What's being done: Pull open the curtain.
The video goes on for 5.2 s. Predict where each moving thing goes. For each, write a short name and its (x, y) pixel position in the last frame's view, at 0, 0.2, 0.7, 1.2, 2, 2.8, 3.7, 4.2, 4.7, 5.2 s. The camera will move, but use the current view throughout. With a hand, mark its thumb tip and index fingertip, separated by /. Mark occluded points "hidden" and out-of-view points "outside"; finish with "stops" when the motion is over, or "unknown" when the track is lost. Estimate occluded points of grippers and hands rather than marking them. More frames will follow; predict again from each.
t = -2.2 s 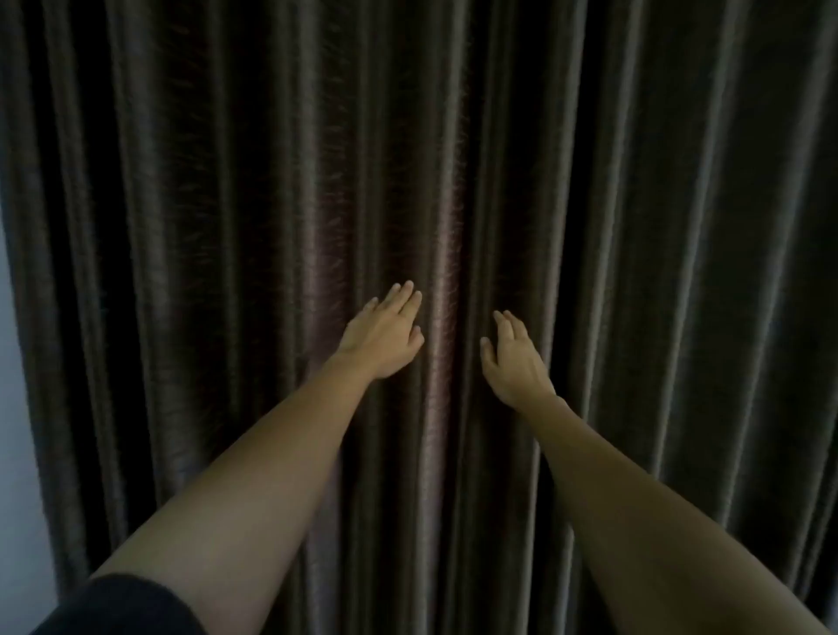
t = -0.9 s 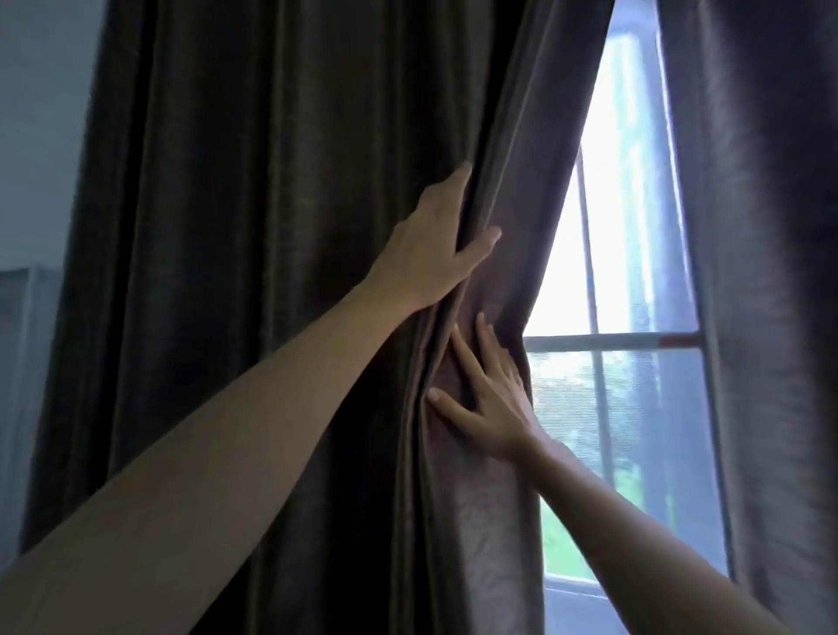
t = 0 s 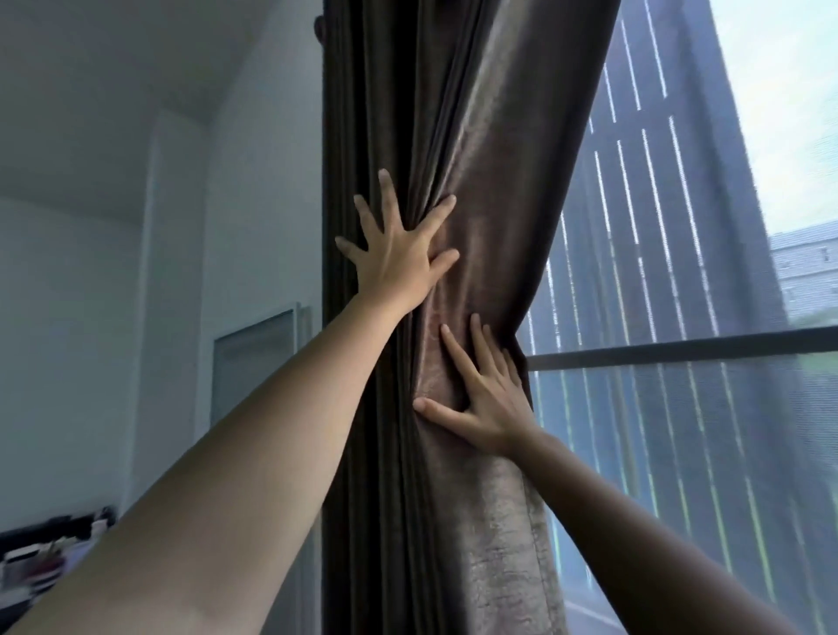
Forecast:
brown curtain panel: (426, 314) (400, 326) (357, 314) (381, 303) (555, 263) hidden hidden hidden hidden hidden
left hand: (453, 250)/(451, 193) (397, 278)/(367, 205) (330, 289)/(311, 271) (387, 271)/(340, 215) outside unknown
right hand: (416, 407)/(444, 319) (369, 401)/(394, 328) (323, 418)/(340, 360) (392, 375)/(404, 320) outside unknown

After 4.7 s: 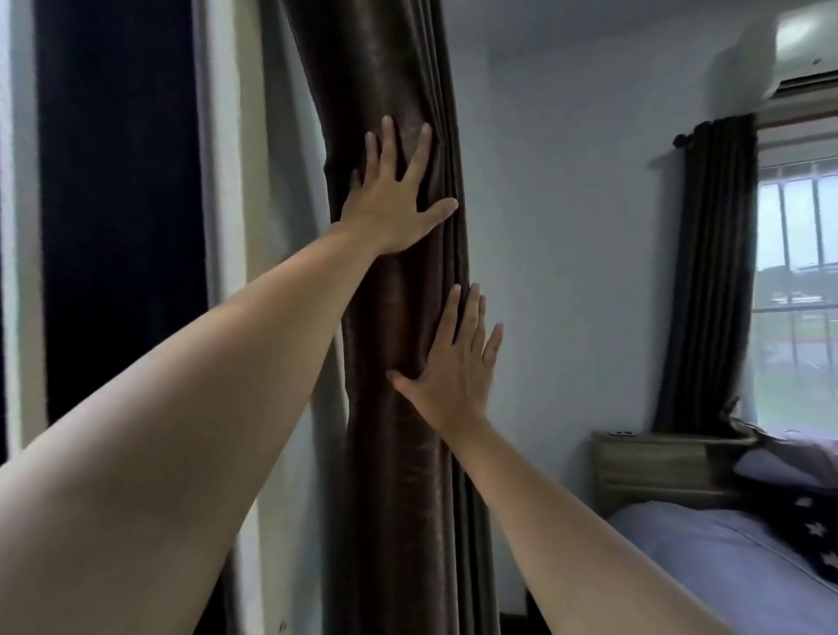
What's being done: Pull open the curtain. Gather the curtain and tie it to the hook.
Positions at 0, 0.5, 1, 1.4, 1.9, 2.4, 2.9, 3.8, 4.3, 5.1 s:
brown curtain panel: (406, 314) (426, 298) (491, 336) (497, 453) outside outside outside outside outside outside
left hand: (455, 202)/(424, 126) (442, 212)/(413, 152) (432, 252)/(390, 200) (423, 477)/(356, 455) outside outside outside outside outside outside
right hand: (387, 363)/(464, 284) (383, 360)/(437, 286) (394, 452)/(455, 360) outside/(441, 499) outside outside/(534, 586) outside outside outside outside

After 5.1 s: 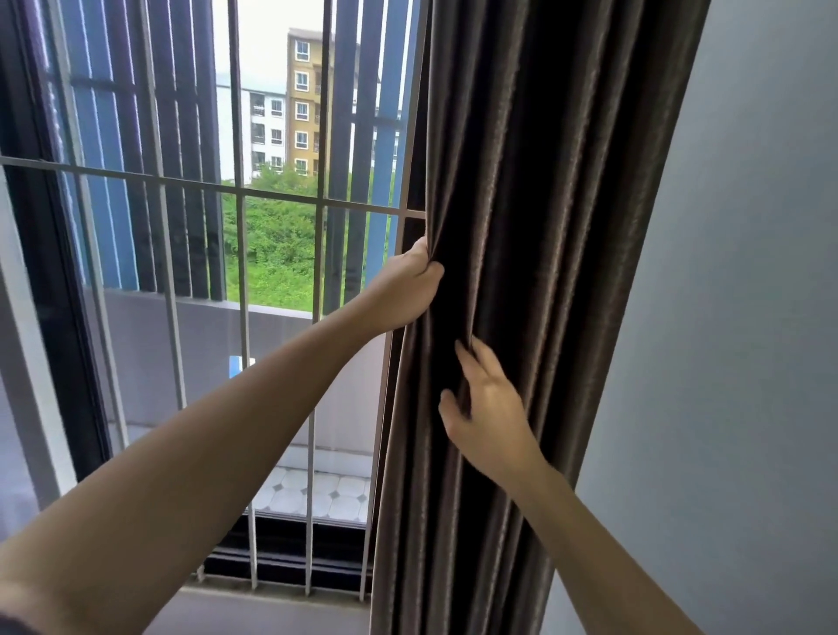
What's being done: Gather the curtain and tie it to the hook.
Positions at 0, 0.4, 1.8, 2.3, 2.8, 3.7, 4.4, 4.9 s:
brown curtain panel: (517, 314) (523, 319) (535, 336) (512, 341) (521, 335) (525, 340) (534, 346) (536, 346)
left hand: (434, 261)/(452, 254) (453, 265)/(460, 254) (486, 262)/(493, 256) (461, 285)/(460, 292) (454, 297)/(463, 281) (476, 294)/(493, 263) (482, 302)/(501, 280) (504, 296)/(506, 280)
right hand: (440, 388)/(455, 338) (438, 394)/(441, 387) (423, 434)/(447, 420) (509, 320)/(557, 279) (463, 399)/(467, 371) (498, 366)/(527, 325) (477, 419)/(469, 394) (468, 425)/(467, 399)

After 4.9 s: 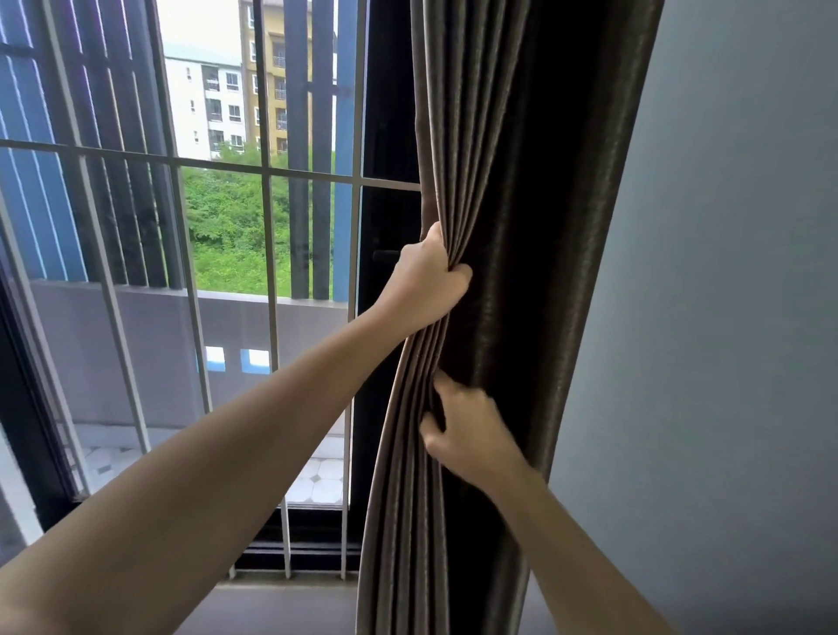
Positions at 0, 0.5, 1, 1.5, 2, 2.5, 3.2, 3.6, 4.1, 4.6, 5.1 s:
brown curtain panel: (498, 314) (472, 321) (459, 326) (458, 314) (469, 223) (467, 260) (463, 271) (467, 285) (523, 308) (662, 333) (656, 343)
left hand: (462, 263)/(464, 247) (448, 265)/(457, 238) (453, 271)/(461, 238) (484, 270)/(479, 259) (443, 290)/(436, 281) (445, 266)/(444, 279) (464, 226)/(467, 220) (486, 232)/(473, 224) (491, 256)/(474, 234) (465, 406)/(456, 398) (475, 414)/(475, 423)
right hand: (431, 400)/(430, 373) (530, 319)/(532, 278) (460, 405)/(446, 370) (422, 425)/(420, 367) (522, 251)/(459, 254) (510, 259)/(457, 262) (427, 322)/(450, 275) (391, 329)/(437, 282) (490, 349)/(500, 333) (628, 331)/(637, 317) (616, 325)/(625, 311)

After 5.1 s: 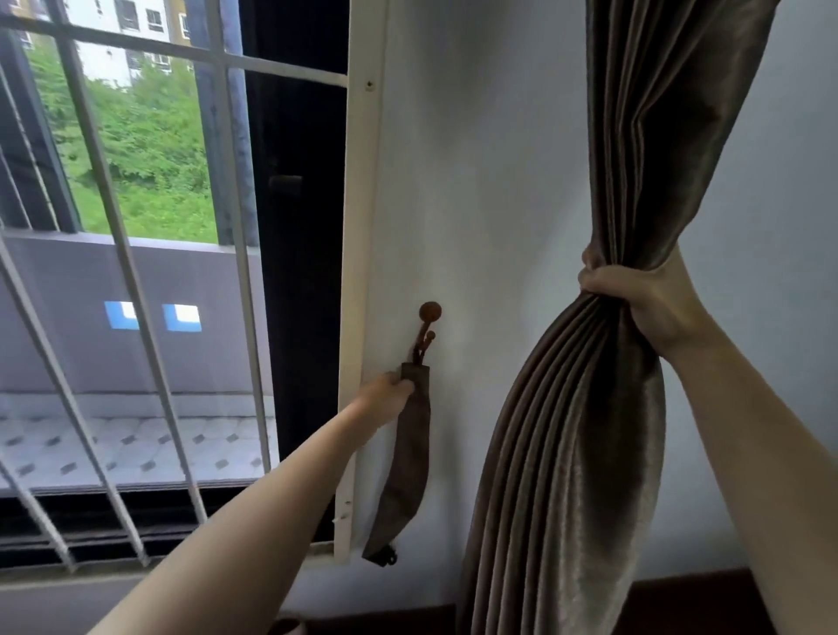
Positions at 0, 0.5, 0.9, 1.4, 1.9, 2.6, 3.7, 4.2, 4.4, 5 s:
brown curtain panel: (626, 301) (441, 320) (360, 243) (362, 189) (365, 163) (360, 188) (361, 193) (355, 214) (354, 223) (336, 214)
left hand: (410, 383)/(411, 391) (346, 353)/(326, 380) (353, 388)/(336, 398) (386, 381)/(385, 385) (431, 335)/(352, 258) (414, 307)/(344, 276) (344, 341)/(373, 311) (336, 327)/(336, 322) (303, 304)/(279, 307) (285, 358)/(262, 362)
right hand: (578, 278)/(590, 258) (404, 293)/(420, 262) (326, 282)/(361, 232) (323, 232)/(363, 186) (322, 206)/(352, 176) (425, 378)/(425, 312) (344, 368)/(382, 268) (339, 365)/(383, 271) (333, 366)/(379, 273) (365, 373)/(385, 309)

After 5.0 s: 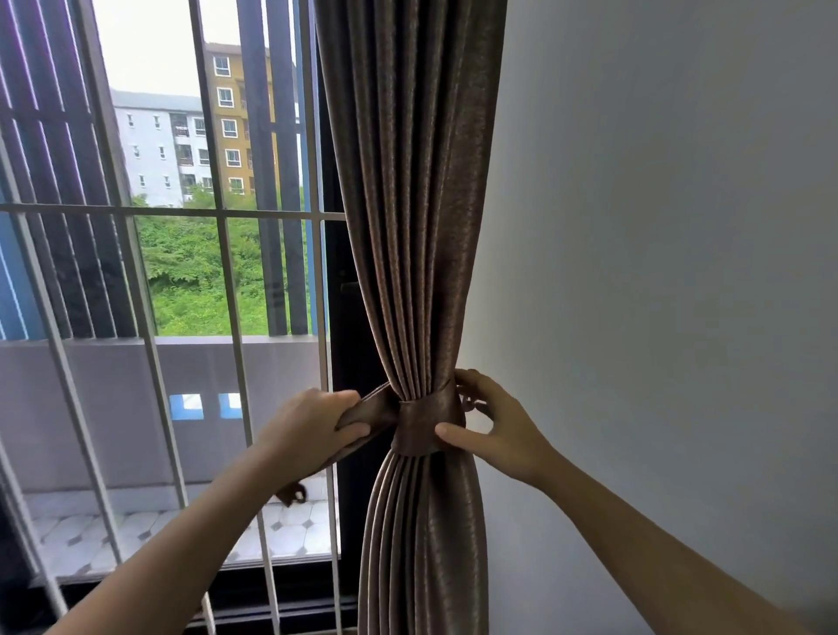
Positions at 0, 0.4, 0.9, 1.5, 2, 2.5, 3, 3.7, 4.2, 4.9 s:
brown fabric tieback: (416, 426) (419, 462) (425, 427) (435, 396) (416, 397) (413, 397) (424, 399) (429, 401) (430, 401) (421, 401)
left hand: (368, 422)/(352, 426) (434, 417)/(412, 433) (399, 400)/(404, 400) (414, 381)/(410, 367) (391, 386)/(389, 391) (386, 386)/(384, 384) (411, 378)/(398, 384) (416, 381)/(404, 385) (421, 384)/(412, 382) (372, 392)/(371, 393)
right hand: (435, 427)/(442, 376) (470, 439)/(435, 385) (395, 448)/(415, 372) (466, 397)/(437, 362) (474, 385)/(470, 378) (472, 379)/(466, 375) (472, 385)/(467, 385) (474, 400)/(466, 398) (468, 412)/(467, 400) (469, 412)/(465, 422)

